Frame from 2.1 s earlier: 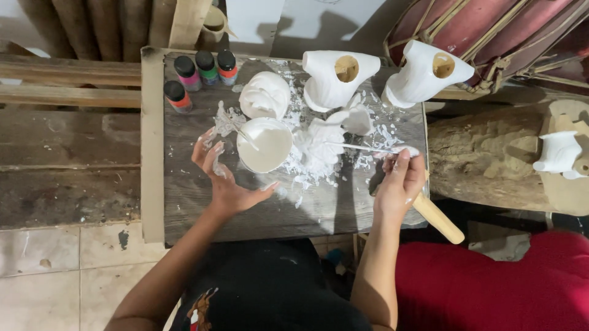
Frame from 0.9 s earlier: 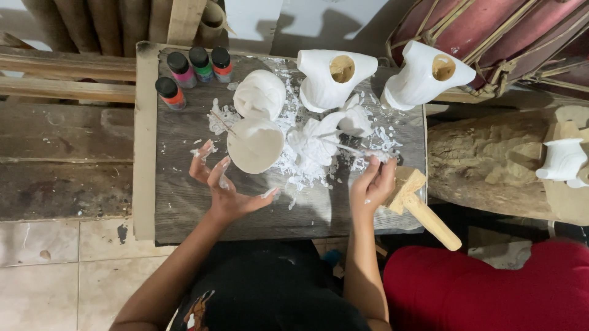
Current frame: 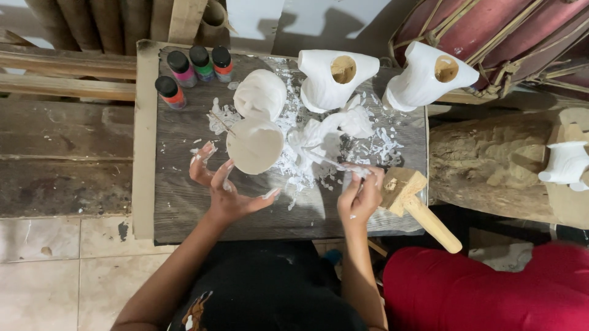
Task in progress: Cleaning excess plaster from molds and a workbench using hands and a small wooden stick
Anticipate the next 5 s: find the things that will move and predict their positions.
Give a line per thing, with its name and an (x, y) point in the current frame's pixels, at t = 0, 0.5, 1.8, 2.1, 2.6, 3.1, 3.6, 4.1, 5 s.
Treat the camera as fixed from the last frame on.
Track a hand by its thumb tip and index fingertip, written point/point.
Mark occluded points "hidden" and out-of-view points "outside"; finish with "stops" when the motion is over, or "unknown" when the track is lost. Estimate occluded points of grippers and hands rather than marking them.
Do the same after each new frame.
thin plaster-coated brush stick: (337, 165) (358, 142) (354, 155) (353, 167) (352, 160) (351, 159) (339, 177) (344, 180) (343, 175)
left hand: (281, 185)/(231, 152) (279, 188)/(230, 154) (277, 184)/(239, 161) (289, 192)/(254, 172) (298, 196)/(294, 177) (290, 177)/(305, 170) (297, 178)/(309, 169) (293, 188)/(303, 180) (286, 189)/(301, 187)
right hand: (356, 170)/(350, 177) (377, 153)/(370, 156) (376, 165)/(371, 172) (372, 179)/(370, 187) (370, 171)/(367, 180) (370, 165)/(368, 174) (358, 181)/(352, 181) (360, 186)/(357, 190) (362, 182)/(358, 186)

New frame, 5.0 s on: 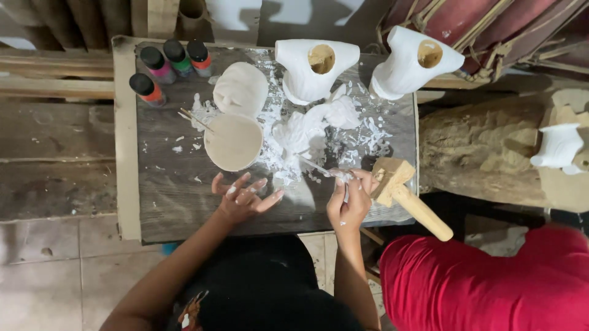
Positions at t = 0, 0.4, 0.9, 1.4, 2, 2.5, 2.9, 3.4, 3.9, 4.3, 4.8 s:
thin plaster-coated brush stick: (325, 171) (354, 168) (355, 165) (351, 162) (355, 141) (361, 136) (360, 128) (361, 120) (364, 122) (362, 133) (354, 135)
left hand: (265, 188)/(280, 186) (262, 182)/(271, 185) (263, 181)/(271, 187) (272, 179)/(279, 185) (257, 172)/(275, 178) (263, 181)/(276, 178) (265, 177)/(277, 174) (264, 183)/(275, 179) (272, 187)/(272, 181) stops
right hand: (343, 178)/(340, 182) (375, 172)/(369, 175) (378, 172)/(372, 177) (368, 168)/(361, 166) (376, 147)/(371, 150) (385, 144)/(378, 147) (382, 139)/(377, 146) (383, 130)/(379, 142) (386, 134)/(381, 143) (381, 141)/(377, 154) (372, 142)/(369, 153)

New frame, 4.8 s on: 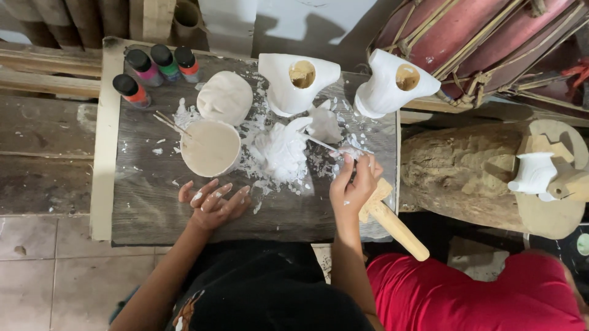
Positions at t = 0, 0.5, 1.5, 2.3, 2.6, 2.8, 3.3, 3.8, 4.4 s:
thin plaster-coated brush stick: (334, 149) (335, 153) (332, 150) (259, 154) (232, 141) (229, 137) (286, 141) (339, 153) (332, 146)
left hand: (248, 193)/(249, 193) (247, 194)/(247, 192) (241, 192)/(245, 194) (244, 197)/(244, 195) (242, 195)/(241, 194) (241, 197)/(238, 194) stops
right hand: (351, 157)/(348, 167) (357, 163)/(353, 171) (342, 158)/(342, 170) (276, 155)/(275, 157) (216, 150)/(223, 149) (216, 150)/(224, 151) (327, 136)/(316, 134) (364, 159)/(357, 158) (353, 150)/(343, 150)

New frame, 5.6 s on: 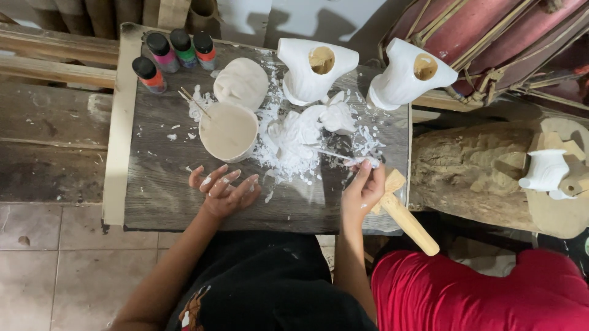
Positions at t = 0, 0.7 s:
thin plaster-coated brush stick: (345, 157) (352, 125)
right hand: (369, 162)/(360, 164) (374, 133)/(363, 134)

